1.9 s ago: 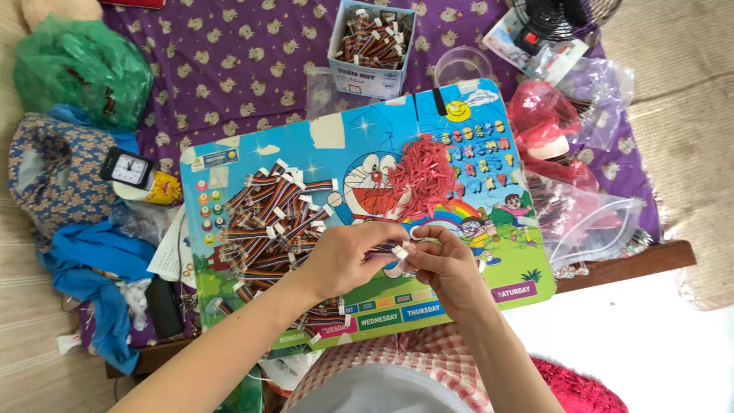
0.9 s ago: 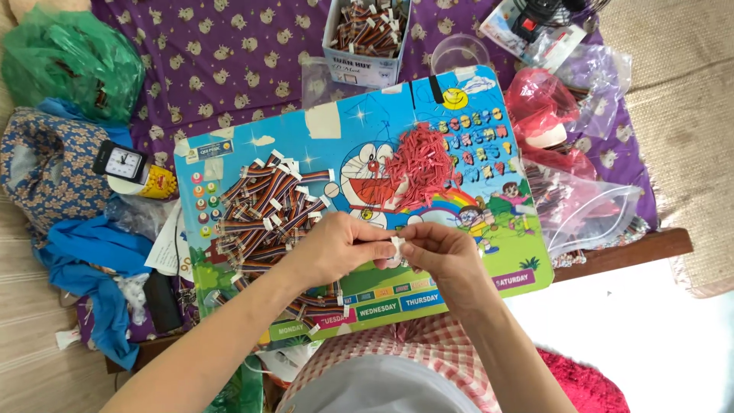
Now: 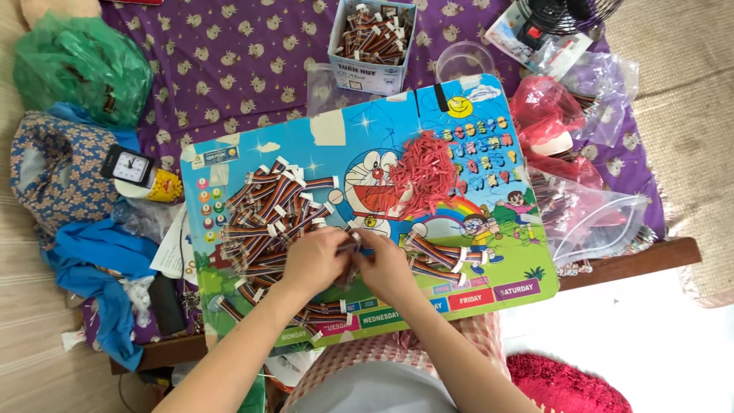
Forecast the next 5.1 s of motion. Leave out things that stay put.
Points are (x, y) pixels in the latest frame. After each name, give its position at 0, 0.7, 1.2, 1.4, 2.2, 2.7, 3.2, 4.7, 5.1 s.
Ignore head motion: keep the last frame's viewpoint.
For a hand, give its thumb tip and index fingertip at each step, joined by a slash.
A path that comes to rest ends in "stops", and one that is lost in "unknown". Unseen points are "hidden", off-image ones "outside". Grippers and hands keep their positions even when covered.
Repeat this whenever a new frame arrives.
striped ribbon cable with white connectors: (342, 244) (364, 192) (361, 245) (364, 255) (359, 264) (365, 263) (436, 265) (448, 286) (448, 286)
striped ribbon cable with white connectors: (349, 266) (395, 277) hidden hidden hidden hidden hidden hidden hidden
striped ribbon cable with white connectors: hidden hidden hidden hidden hidden hidden (328, 224) (378, 193) (285, 185)
left hand: (351, 252)/(347, 249) (374, 209)/(375, 195) (385, 247)/(389, 236) (385, 252)/(391, 239) (378, 249)/(392, 239) (381, 264)/(391, 247) (346, 240)/(341, 231) (384, 206)/(369, 204) (298, 204)/(279, 206)
right hand: (357, 257)/(355, 231) (392, 252)/(394, 233) (397, 247)/(402, 231) (394, 249)/(391, 252) (397, 254)/(391, 251) (386, 261)/(382, 255) (461, 259)/(458, 263) (370, 245)/(371, 244) (314, 255)/(309, 244)

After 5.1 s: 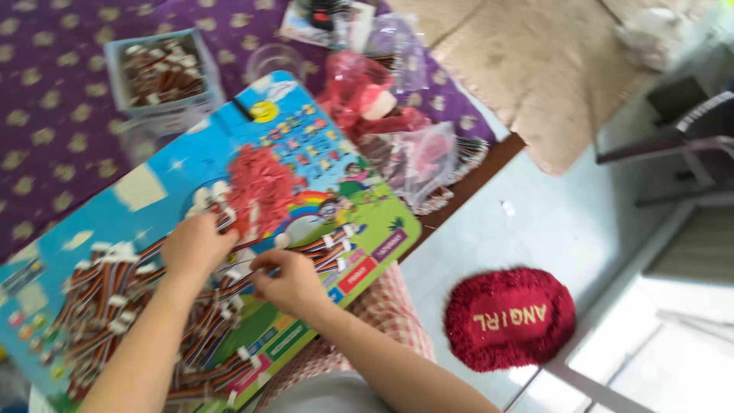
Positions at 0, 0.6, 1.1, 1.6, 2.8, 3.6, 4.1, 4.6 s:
striped ribbon cable with white connectors: (220, 220) (213, 236) (305, 221) (307, 231) (321, 281) (322, 288) (321, 313) (407, 285)
left hand: (236, 236)/(220, 242) (226, 241)/(216, 246) (322, 228)/(301, 233) (328, 251)/(330, 238) (330, 290)/(337, 273) (318, 290)/(336, 272) (329, 319)/(330, 335) (305, 295)/(290, 286)
right hand: (258, 280)/(252, 271) (282, 292)/(273, 289) (383, 299)/(375, 293) (376, 294)/(369, 285) (351, 283)/(348, 271) (348, 285)/(340, 280) (329, 310)/(325, 330) (398, 248)/(393, 260)

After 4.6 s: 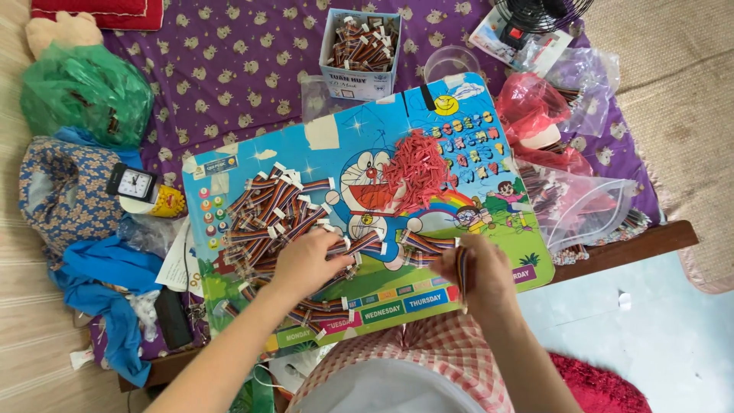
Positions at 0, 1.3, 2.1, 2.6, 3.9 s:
bunch of striped ribbon cables: hidden (431, 262) (438, 285) (438, 272) (439, 265)
striped ribbon cable with white connectors: (333, 249) (384, 223) (377, 247) (387, 258) hidden
left hand: (355, 265)/(340, 254) (402, 235)/(398, 234) (401, 259)/(408, 244) (390, 261)/(399, 248) (388, 212)/(379, 209)
right hand: (460, 235)/(451, 247) (402, 230)/(400, 228) (403, 246)/(391, 247) (399, 255)/(390, 248) (407, 249)/(406, 240)

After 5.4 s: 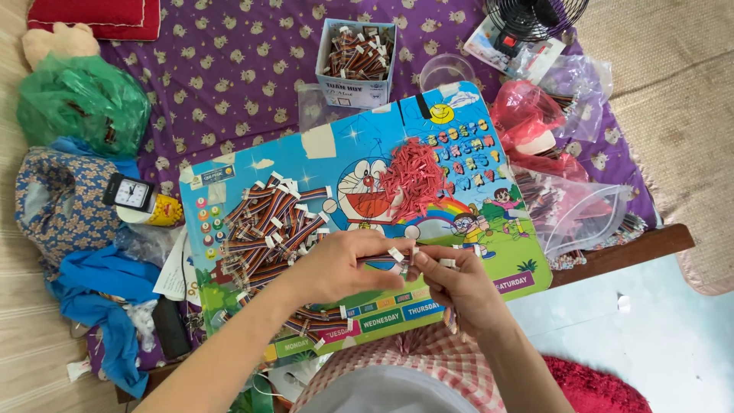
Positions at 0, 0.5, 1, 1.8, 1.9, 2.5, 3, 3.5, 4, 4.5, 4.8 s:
bunch of striped ribbon cables: (450, 298) (447, 297) (457, 280) (437, 269) (440, 268) (436, 273) (440, 288) (446, 287) (434, 294) (443, 279) (424, 263)
striped ribbon cable with white connectors: (378, 259) (393, 265) hidden hidden hidden hidden hidden hidden hidden hidden hidden
striped ribbon cable with white connectors: (310, 194) (310, 194) (317, 183) (369, 179) (370, 179) (386, 221) (382, 243) (387, 248) (390, 255) hidden hidden
striped ribbon cable with white connectors: hidden hidden hidden hidden hidden hidden hidden hidden hidden (326, 229) (364, 229)
left hand: (402, 282)/(415, 243) (402, 268)/(411, 257) (326, 196)/(322, 187) (372, 188)/(364, 188) (373, 187)/(366, 188) (396, 236)/(397, 228) (404, 254)/(410, 240) (395, 246)/(402, 236) (402, 257)/(402, 244) (339, 234)/(335, 233) (385, 243)/(380, 243)
right hand: (417, 257)/(403, 259) (404, 262)/(397, 283) (451, 237)/(445, 243) (414, 234)/(409, 232) (417, 233)/(413, 232) (409, 238)/(409, 227) (411, 244)/(403, 245) (408, 250)/(403, 249) (401, 256)/(397, 254) (422, 243)/(433, 244) (388, 246)/(388, 244)

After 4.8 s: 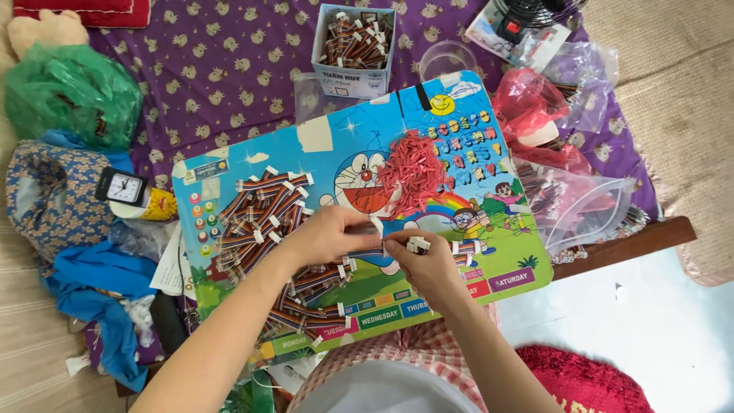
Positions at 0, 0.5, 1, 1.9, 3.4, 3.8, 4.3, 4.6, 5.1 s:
bunch of striped ribbon cables: (422, 264) (429, 270) (438, 273) (442, 290) (421, 287) (439, 289) (426, 279) (435, 287) (441, 296)
striped ribbon cable with white connectors: (360, 228) (379, 202) (382, 231) (383, 257) hidden hidden hidden hidden hidden
striped ribbon cable with white connectors: hidden hidden hidden hidden (376, 255) (377, 191) (380, 229) (378, 242) (379, 253)
left hand: (382, 243)/(377, 242) (389, 215)/(383, 211) (396, 247)/(400, 230) (394, 263)/(404, 248) (372, 258)/(373, 252) (383, 201)/(376, 198) (396, 245)/(387, 247) (398, 253)/(401, 239) (402, 263)/(407, 249)
right hand: (385, 246)/(384, 244) (405, 230)/(404, 227) (406, 239)/(407, 233) (405, 250)/(402, 251) (390, 244)/(388, 252) (402, 255)/(406, 248) (395, 241)/(395, 238) (403, 248)/(402, 244) (404, 252)/(402, 256)

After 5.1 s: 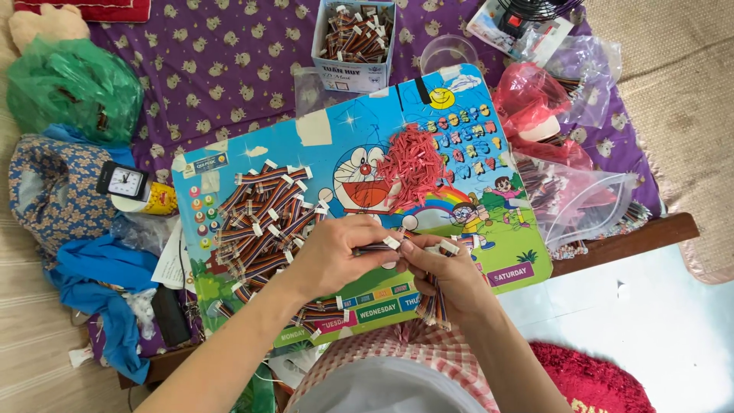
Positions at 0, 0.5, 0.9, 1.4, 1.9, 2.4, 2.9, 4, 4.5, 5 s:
bunch of striped ribbon cables: (436, 289) (440, 287) (434, 286) (426, 273) (426, 276) (427, 275) (430, 277) (430, 292) (429, 289) (425, 293)
striped ribbon cable with white connectors: hidden hidden hidden (326, 201) (364, 190) (382, 190) (380, 225) (372, 250) (377, 259) (377, 258)
left hand: (397, 255)/(402, 241) (394, 260)/(410, 244) (384, 265)/(387, 244) (339, 211)/(333, 205) (379, 204)/(367, 200) (387, 199)/(376, 197) (384, 238)/(388, 233) (393, 255)/(399, 240) (375, 265)/(385, 254) (380, 261)/(391, 251)
right hand: (400, 244)/(398, 249) (400, 253)/(402, 262) (391, 252)/(393, 260) (405, 237)/(407, 230) (394, 242)/(396, 237) (403, 238)/(404, 232) (394, 244)/(392, 241) (396, 245)/(394, 251) (387, 258)/(386, 260) (388, 257)/(385, 257)

